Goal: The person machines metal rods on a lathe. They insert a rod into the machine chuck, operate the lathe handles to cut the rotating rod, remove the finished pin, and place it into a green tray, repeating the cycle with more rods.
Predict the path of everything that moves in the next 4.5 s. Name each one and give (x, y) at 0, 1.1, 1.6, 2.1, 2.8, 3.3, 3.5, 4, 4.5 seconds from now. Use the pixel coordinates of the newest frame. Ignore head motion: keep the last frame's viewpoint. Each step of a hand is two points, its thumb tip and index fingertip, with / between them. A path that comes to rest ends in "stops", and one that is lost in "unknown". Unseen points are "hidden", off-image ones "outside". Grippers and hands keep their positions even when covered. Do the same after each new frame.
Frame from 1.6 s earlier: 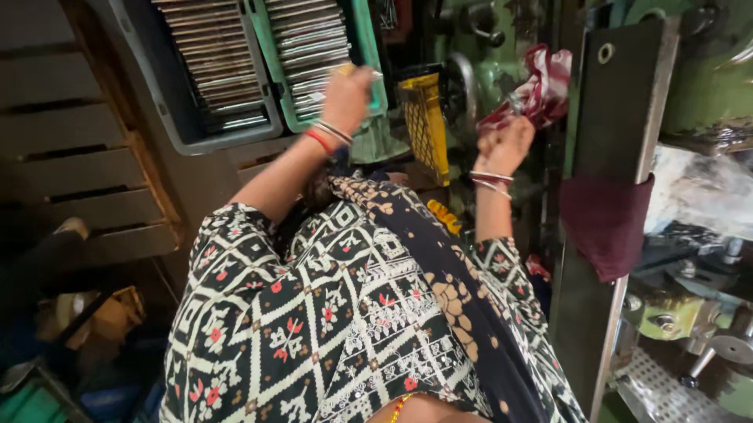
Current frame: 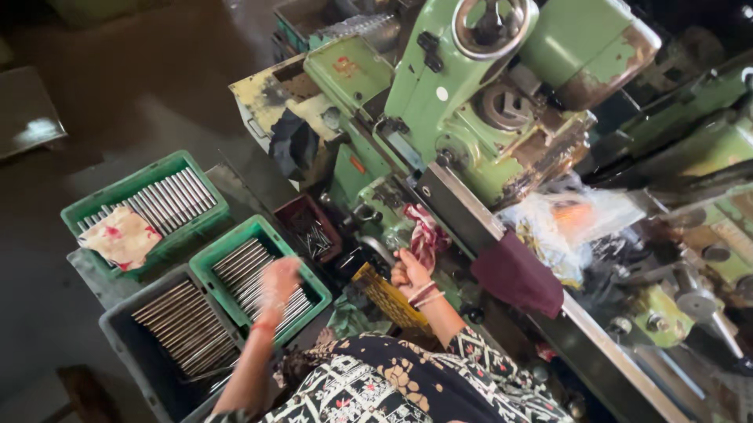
steel drive dog clamp: hidden (424, 243) (428, 253) (433, 264) (481, 271) (638, 201) (629, 204) (611, 211) (609, 206)
small metal hex key: hidden hidden hidden (484, 322) (623, 350) outside outside (726, 364) (725, 364)
polished steel rod: hidden (384, 242) (403, 244) (425, 250) (456, 259) (658, 230) (623, 246) stops
left hand: (295, 259)/(297, 267) (415, 247)/(412, 241) (450, 285)/(438, 282) (463, 269)/(437, 270) (513, 272)/(489, 273) (670, 215)/(636, 217) (664, 211)/(656, 217) (633, 203)/(622, 212) (629, 200)/(619, 203)
right hand: (400, 244)/(395, 252) (429, 251)/(424, 258) (435, 286)/(436, 312) (481, 322)/(475, 327) (623, 353)/(609, 351) outside outside (733, 369)/(738, 360) (732, 370)/(736, 360)

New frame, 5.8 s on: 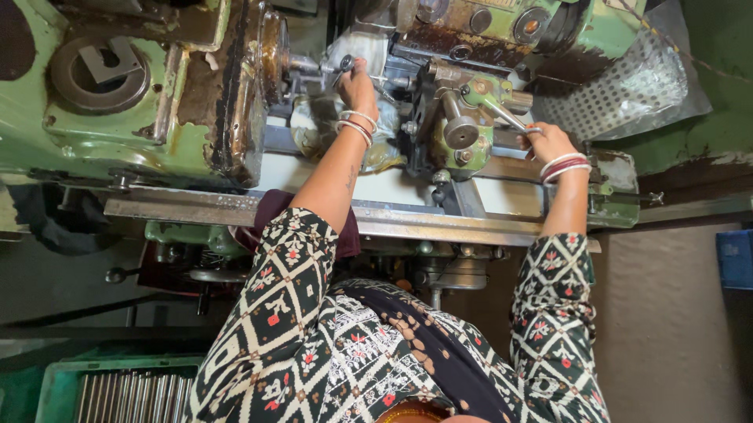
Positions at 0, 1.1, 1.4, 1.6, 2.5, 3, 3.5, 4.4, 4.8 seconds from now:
steel drive dog clamp: (347, 63) (325, 68) (326, 68) (325, 70) (320, 71) (320, 71) hidden hidden hidden
steel drive dog clamp: (325, 71) hidden hidden hidden hidden (316, 114) (178, 291) (165, 313) (226, 242)
small metal hex key: (531, 130) (535, 128) (517, 146) (517, 156) hidden hidden hidden hidden hidden
polished steel rod: (376, 88) (358, 76) (358, 76) (359, 77) (356, 77) (356, 77) hidden hidden hidden
polished steel rod: (374, 78) (363, 94) (362, 94) (361, 95) (360, 110) (272, 213) (171, 332) (177, 334) (174, 407)
left hand: (356, 43)/(363, 54) (323, 39)/(338, 48) (321, 39)/(337, 44) (323, 38)/(339, 43) (363, 56)/(364, 65) (324, 127)/(299, 102) (189, 284)/(166, 285) (179, 311)/(168, 315) (161, 411)/(159, 406)
right hand: (532, 130)/(524, 132) (534, 119)/(530, 131) (517, 146)/(521, 145) (521, 151)/(523, 145) (619, 240)/(617, 239) (494, 253)/(498, 259) (263, 269)/(266, 274) (170, 293)/(173, 294) (239, 238)/(240, 239)

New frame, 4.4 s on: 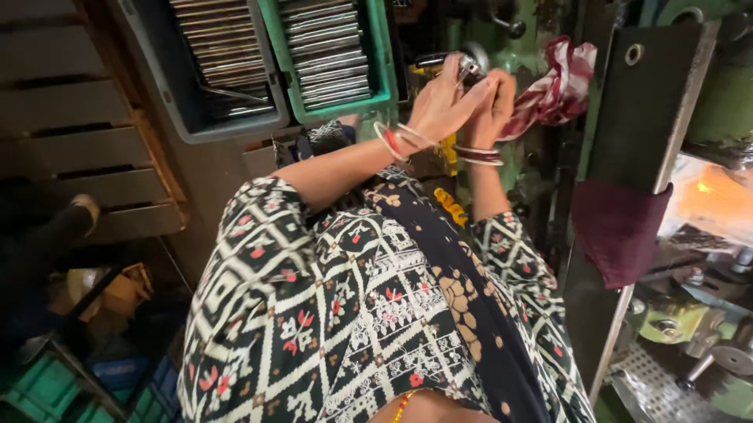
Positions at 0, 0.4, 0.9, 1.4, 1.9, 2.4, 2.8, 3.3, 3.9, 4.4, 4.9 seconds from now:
steel drive dog clamp: (469, 68) (542, 103) (543, 126) (529, 136) (533, 115) (505, 69) (511, 84) (529, 134) (539, 173) (605, 233) (701, 310)
small metal hex key: hidden hidden hidden hidden hidden hidden hidden hidden (530, 213) (629, 349) (639, 420)
polished steel rod: (426, 73) (327, 80) hidden hidden hidden hidden hidden hidden hidden hidden hidden
polished steel rod: hidden hidden hidden hidden (229, 19) (468, 94) (459, 123) (508, 87) (535, 129) hidden hidden
left hand: (478, 87)/(462, 67) (336, 80)/(339, 73) (248, 80)/(249, 81) (253, 89)/(251, 88) (215, 3)/(216, 12) (494, 90)/(517, 58) (515, 98)/(527, 82) (542, 149)/(534, 132) (560, 185)/(542, 168) (627, 242)/(611, 230) (730, 330)/(732, 304)
right hand: (502, 71)/(496, 73) (550, 117)/(542, 115) (550, 143)/(541, 140) (538, 150)/(527, 149) (538, 131)/(527, 132) (508, 88)/(494, 92) (538, 108)/(538, 105) (523, 139)/(499, 155) (527, 211)/(519, 209) (622, 348)/(619, 342) (643, 417)/(635, 412)

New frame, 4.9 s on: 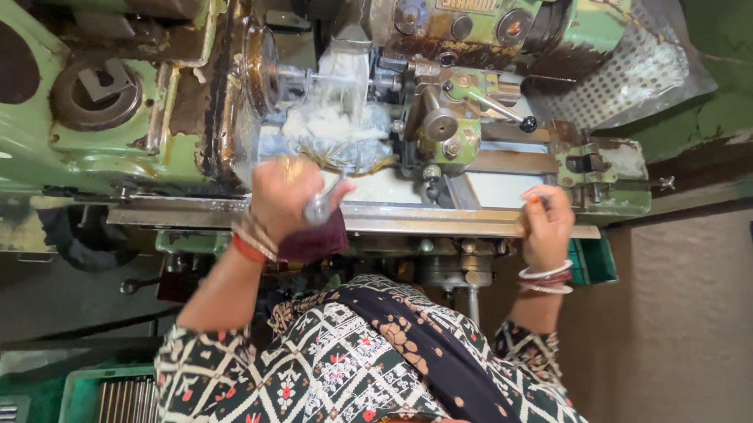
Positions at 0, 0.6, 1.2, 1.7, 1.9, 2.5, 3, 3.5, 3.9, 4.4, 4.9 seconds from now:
steel drive dog clamp: (318, 209) (337, 80) (330, 72) (329, 71) (328, 71) (327, 73) (328, 69) (321, 76) (317, 78) stops
small metal hex key: (535, 197) (523, 126) (516, 134) (517, 134) (518, 134) (518, 135) (522, 130) (518, 131) (526, 122) (515, 144) hidden
polished steel rod: (341, 80) (341, 80) (341, 80) (341, 80) (341, 80) (341, 80) (350, 73) (345, 86) (342, 95) (346, 90) (266, 190)
polished steel rod: hidden hidden (371, 101) (369, 96) (369, 96) (369, 97) (365, 88) (353, 89) (347, 86) (346, 82) (339, 79)
left hand: (350, 176)/(311, 187) (342, 61)/(346, 70) (333, 55)/(339, 65) (330, 55)/(332, 64) (330, 54)/(335, 65) (328, 55)/(327, 66) (334, 49)/(339, 61) (318, 52)/(326, 57) (311, 53)/(322, 56) (310, 48)/(325, 52) (395, 96)/(373, 84)
right hand: (529, 194)/(527, 198) (533, 113)/(530, 110) (523, 120)/(521, 120) (523, 124)/(521, 121) (523, 126)/(521, 121) (524, 130)/(520, 121) (523, 120)/(520, 125) (521, 124)/(520, 127) (527, 111)/(525, 120) (524, 131)/(525, 118) (530, 227)/(522, 222)

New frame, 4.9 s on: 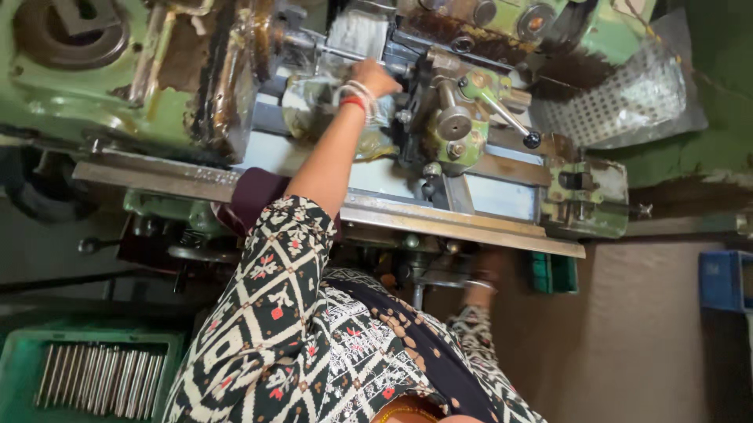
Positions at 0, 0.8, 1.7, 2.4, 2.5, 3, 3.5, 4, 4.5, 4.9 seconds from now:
steel drive dog clamp: hidden (173, 263) (152, 296) (231, 215) (238, 213) (235, 215) (223, 220) (127, 236) (134, 253) (160, 268)
polished steel rod: (284, 159) (158, 295) hidden (115, 379) hidden hidden hidden hidden hidden hidden
polished steel rod: hidden hidden hidden hidden hidden hidden outside (108, 273) (153, 300) (98, 305)
left hand: (404, 84)/(382, 66) (178, 255)/(157, 253) (151, 294)/(133, 296) (112, 381)/(100, 370) (101, 421)/(89, 419) outside outside (110, 273)/(78, 248) (137, 258)/(131, 245) (170, 257)/(149, 261)
right hand: (515, 235)/(507, 229) (271, 242)/(271, 246) (169, 276)/(171, 281) (242, 210)/(242, 219) (248, 208)/(255, 219) (246, 210)/(248, 219) (230, 214)/(233, 224) (146, 233)/(149, 245) (160, 235)/(167, 243) (188, 248)/(201, 267)

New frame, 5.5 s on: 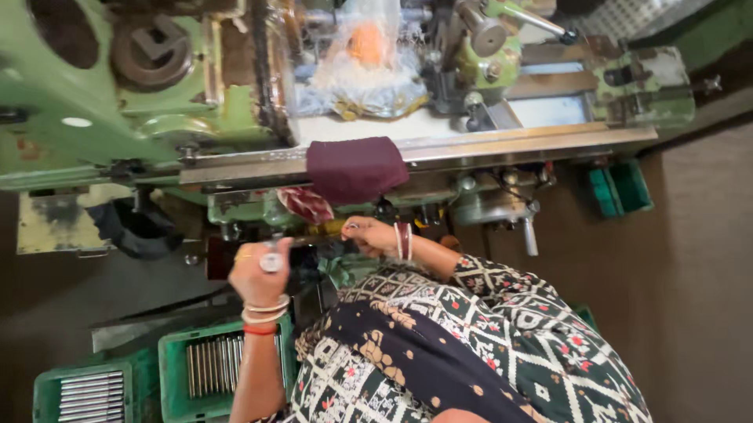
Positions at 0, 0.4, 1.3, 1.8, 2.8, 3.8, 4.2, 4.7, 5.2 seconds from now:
steel drive dog clamp: (271, 262) (257, 264) (327, 172) (376, 175) hidden (361, 6) (359, 4) (348, 19) hidden
small metal hex key: (355, 227) (416, 191) (525, 133) (530, 131) outside (567, 35) (567, 35) (570, 36) hidden
polished steel rod: hidden hidden hidden hidden hidden (391, 15) (393, 14) (390, 44) hidden
polished steel rod: hidden hidden hidden (337, 144) (398, 40) (400, 28) (396, 20) (380, 24) hidden
left hand: (289, 241)/(272, 262) (268, 239)/(259, 263) (350, 146)/(331, 155) (394, 170)/(391, 160) outside outside outside outside unknown
right hand: (345, 230)/(347, 238) (411, 197)/(407, 200) (523, 138)/(518, 141) (528, 133)/(523, 139) outside (572, 30)/(568, 28) (561, 35)/(558, 47) (574, 28)/(574, 30) (560, 52)/(564, 46)

